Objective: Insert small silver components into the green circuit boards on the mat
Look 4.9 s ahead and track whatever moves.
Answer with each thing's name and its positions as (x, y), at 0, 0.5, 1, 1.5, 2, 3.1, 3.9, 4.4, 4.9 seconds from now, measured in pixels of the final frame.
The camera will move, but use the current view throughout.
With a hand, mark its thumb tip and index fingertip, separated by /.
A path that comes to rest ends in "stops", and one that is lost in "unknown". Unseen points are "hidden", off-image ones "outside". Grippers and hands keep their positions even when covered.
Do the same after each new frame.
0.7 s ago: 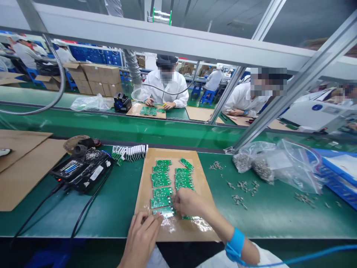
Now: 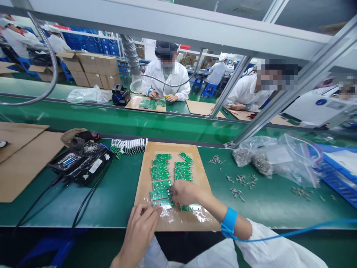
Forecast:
bunch of green circuit boards: (161, 180) (160, 182) (157, 183) (157, 180) (159, 174) (158, 170) (158, 166) (157, 167) (159, 161)
bunch of green circuit boards: (184, 174) (183, 181) (184, 182) (183, 178) (182, 174) (181, 171) (179, 170) (177, 165) (177, 162)
left hand: (158, 214)/(163, 208) (157, 215)/(161, 211) (160, 213)/(162, 201) (160, 204)/(165, 196) (162, 189)/(163, 183) (155, 177)/(160, 175) (147, 175)/(157, 168) (153, 175)/(158, 170) (151, 165)/(159, 159)
right hand: (177, 199)/(177, 204) (187, 207)/(183, 204) (190, 212)/(184, 201) (189, 209)/(183, 204) (185, 192)/(179, 184) (186, 188)/(177, 178) (182, 185)/(175, 173) (184, 170)/(176, 162) (185, 164)/(178, 158)

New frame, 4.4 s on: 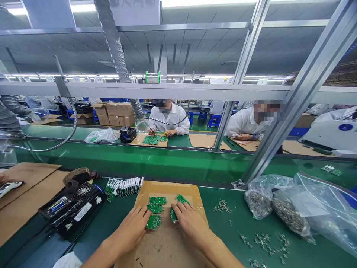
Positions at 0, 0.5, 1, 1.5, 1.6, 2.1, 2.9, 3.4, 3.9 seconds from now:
bunch of green circuit boards: (155, 214) (157, 205) (158, 205) (158, 197) (161, 199) (162, 198) (164, 199) (162, 155) (158, 152)
bunch of green circuit boards: (175, 213) (175, 208) (176, 213) (181, 197) (180, 198) (183, 197) (182, 194) (176, 157) (168, 154)
left hand: (141, 227)/(150, 219) (141, 213)/(152, 205) (149, 214)/(154, 204) (155, 202)/(155, 194) (157, 202)/(157, 194) (160, 203)/(159, 197) (159, 204)/(159, 196) (160, 162)/(159, 158) (158, 155)/(157, 153)
right hand: (181, 222)/(172, 209) (182, 213)/(174, 204) (182, 222)/(174, 211) (187, 203)/(180, 194) (186, 201)/(180, 193) (179, 199)/(181, 191) (186, 204)/(179, 189) (176, 162)/(175, 157) (171, 162)/(164, 150)

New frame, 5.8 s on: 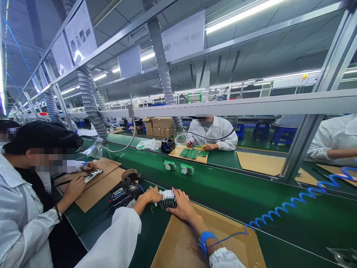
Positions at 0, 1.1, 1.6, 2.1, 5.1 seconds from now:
row of circuit boards with white displays: (166, 199) (158, 212) (157, 215) (156, 213) (152, 218)
left hand: (163, 196)/(160, 191) (162, 229)/(150, 203) (157, 231)/(145, 208) (154, 228)/(147, 210) (147, 230)/(141, 213)
right hand: (167, 211)/(171, 187) (162, 223)/(155, 197) (166, 227)/(159, 194) (166, 219)/(165, 198) (171, 200)/(170, 199)

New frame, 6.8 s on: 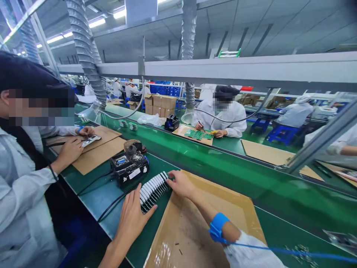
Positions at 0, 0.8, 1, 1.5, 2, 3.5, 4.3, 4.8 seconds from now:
handful of green display circuit boards: hidden (218, 222) (221, 213) (229, 210) (228, 214) (235, 241) outside (230, 265)
left hand: (153, 202)/(141, 185) (215, 248)/(233, 201) (225, 235)/(223, 195) (220, 207)/(226, 203) (228, 223)/(222, 202) (229, 257)/(227, 236) (205, 231)/(206, 218) outside/(218, 230)
right hand: (168, 180)/(166, 176) (216, 213)/(208, 203) (225, 211)/(220, 203) (229, 214)/(229, 204) (233, 221)/(231, 202) (260, 253)/(240, 231) outside outside/(235, 241)

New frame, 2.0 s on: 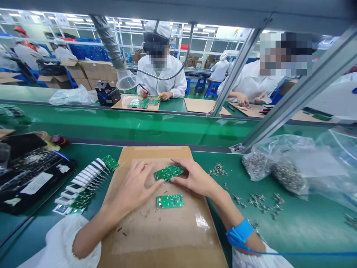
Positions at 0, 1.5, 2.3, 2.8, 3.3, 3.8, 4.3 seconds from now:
handful of green display circuit boards: (169, 173) (175, 193) (174, 223) (171, 216) (169, 214) stops
green circuit board with white display: hidden hidden hidden hidden hidden (69, 203) (147, 190)
green circuit board with white display: hidden hidden hidden hidden hidden (63, 218) (140, 198)
left hand: (165, 184)/(161, 166) (167, 213)/(167, 195) (146, 203)/(149, 188) (167, 233)/(159, 194) (76, 223)/(62, 207) (77, 214)/(54, 204) (148, 209)/(147, 174)
right hand: (172, 178)/(169, 162) (192, 192)/(178, 183) (185, 253)/(179, 230) (171, 249)/(174, 194) (151, 213)/(150, 191) (150, 201)/(146, 191) (143, 184)/(147, 183)

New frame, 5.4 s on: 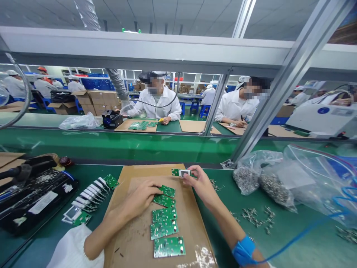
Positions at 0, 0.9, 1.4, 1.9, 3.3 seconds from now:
green circuit board with white display: (182, 173) (174, 184) (174, 190) (171, 187) hidden
left hand: (155, 192)/(164, 193) (164, 189)/(165, 180) (168, 192)/(169, 182) (163, 223)/(154, 195) (171, 221)/(171, 195)
right hand: (183, 173)/(188, 171) (180, 193)/(173, 186) (182, 190)/(171, 183) (169, 194)/(164, 182) (200, 187)/(192, 184)

